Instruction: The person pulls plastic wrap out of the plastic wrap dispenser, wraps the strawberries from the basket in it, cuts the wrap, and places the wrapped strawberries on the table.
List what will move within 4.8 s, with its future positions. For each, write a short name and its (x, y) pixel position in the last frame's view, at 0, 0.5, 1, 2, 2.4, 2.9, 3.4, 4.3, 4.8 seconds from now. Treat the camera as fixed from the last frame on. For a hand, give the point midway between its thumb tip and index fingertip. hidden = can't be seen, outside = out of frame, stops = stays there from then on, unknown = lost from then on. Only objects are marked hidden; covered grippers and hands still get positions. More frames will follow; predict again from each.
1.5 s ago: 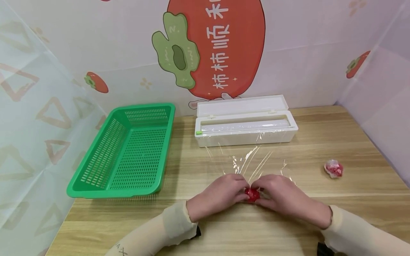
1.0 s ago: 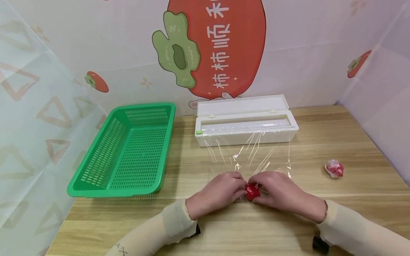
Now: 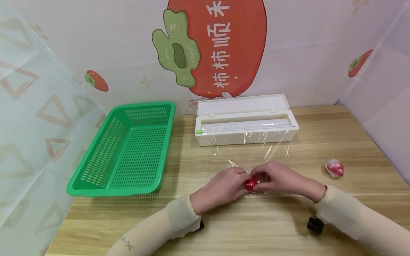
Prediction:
red strawberry: (251, 185) (251, 180) (250, 177) (250, 172) (250, 170) (249, 168) (249, 168) stops
sheet of clear plastic wrap: (249, 158) (249, 156) (249, 154) (248, 152) stops
left hand: (247, 189) (245, 184) (244, 180) (248, 175) (246, 173) (245, 171) (245, 171) (245, 168) (246, 168)
right hand: (249, 186) (250, 183) (247, 179) (250, 171) (249, 173) (248, 172) (247, 170) stops

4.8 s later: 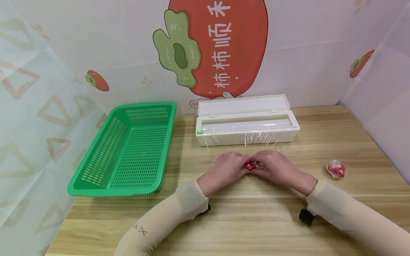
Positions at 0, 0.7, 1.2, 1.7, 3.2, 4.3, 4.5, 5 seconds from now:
sheet of clear plastic wrap: (249, 149) (247, 149) (246, 152) (243, 153) (244, 154) (239, 155) stops
left hand: (246, 168) (246, 167) (233, 169) (215, 169) (204, 141) (202, 140) stops
right hand: (246, 167) (247, 168) (246, 168) (245, 168) (245, 168) (249, 159) (247, 147) (216, 132)

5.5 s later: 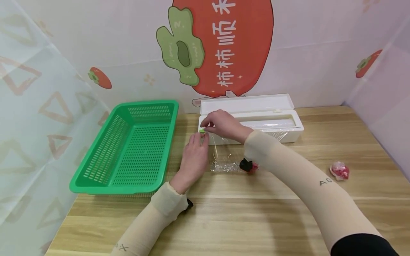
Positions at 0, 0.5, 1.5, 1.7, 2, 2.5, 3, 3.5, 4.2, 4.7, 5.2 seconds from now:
sheet of clear plastic wrap: (234, 157) (234, 157) (234, 157) (234, 157) (234, 157) (234, 157) (234, 157) (234, 157) (234, 157) (234, 157) (253, 159)
green slide cutter of the dispenser: (202, 131) (203, 131) hidden hidden hidden hidden hidden hidden (300, 127) stops
right hand: (200, 130) (198, 134) (221, 133) (231, 131) (247, 132) (275, 131) (294, 130) (298, 130) (298, 128) (271, 152) (250, 167)

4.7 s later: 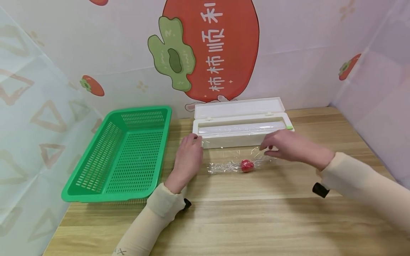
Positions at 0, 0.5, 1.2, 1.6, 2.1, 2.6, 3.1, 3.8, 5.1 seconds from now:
red strawberry: (247, 166) (246, 166) (245, 167) (245, 170) (244, 173) (242, 179) (241, 177) (242, 176) (241, 172)
sheet of clear plastic wrap: (244, 157) (239, 158) (239, 158) (239, 161) (240, 161) (239, 164) (240, 166) (240, 168) (241, 172)
left hand: (198, 144) (198, 143) (197, 143) (211, 151) (234, 179) (238, 183) (237, 180) (239, 178) (238, 175)
right hand: (262, 153) (243, 168) (241, 169) (240, 172) (239, 176) (240, 181) (242, 178) (241, 179) (240, 174)

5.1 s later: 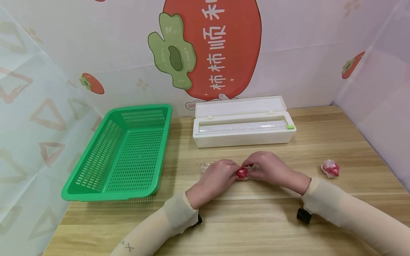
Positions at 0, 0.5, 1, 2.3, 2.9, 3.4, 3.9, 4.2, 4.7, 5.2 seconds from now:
red strawberry: (242, 172) (241, 170) (240, 168) (243, 154) (241, 149) (239, 148) stops
sheet of clear plastic wrap: (242, 172) (241, 170) (240, 168) (243, 155) (241, 150) (238, 148) stops
left hand: (239, 174) (236, 172) (236, 172) (235, 154) (229, 146) (228, 142) (228, 143) (229, 144) (232, 145) (234, 148)
right hand: (241, 173) (239, 172) (237, 171) (237, 160) (234, 154) (233, 151) stops

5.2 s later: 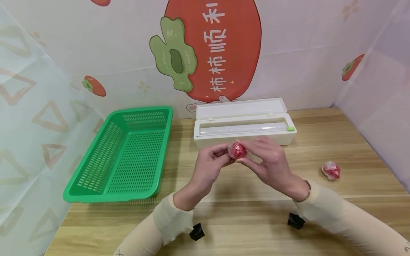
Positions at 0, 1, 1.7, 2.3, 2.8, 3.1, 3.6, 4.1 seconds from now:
red strawberry: (238, 151) (233, 153) (231, 153) (230, 152) (229, 154) (230, 160) (232, 152) (233, 154)
sheet of clear plastic wrap: (236, 151) (239, 155) (237, 157) (233, 154) (232, 156) (234, 162) (239, 156) (244, 159)
left hand: (234, 149) (238, 155) (232, 153) (232, 153) (233, 157) (233, 162) (234, 153) (238, 157)
right hand: (234, 152) (232, 157) (232, 164) (232, 164) (232, 165) (234, 171) (237, 164) (241, 163)

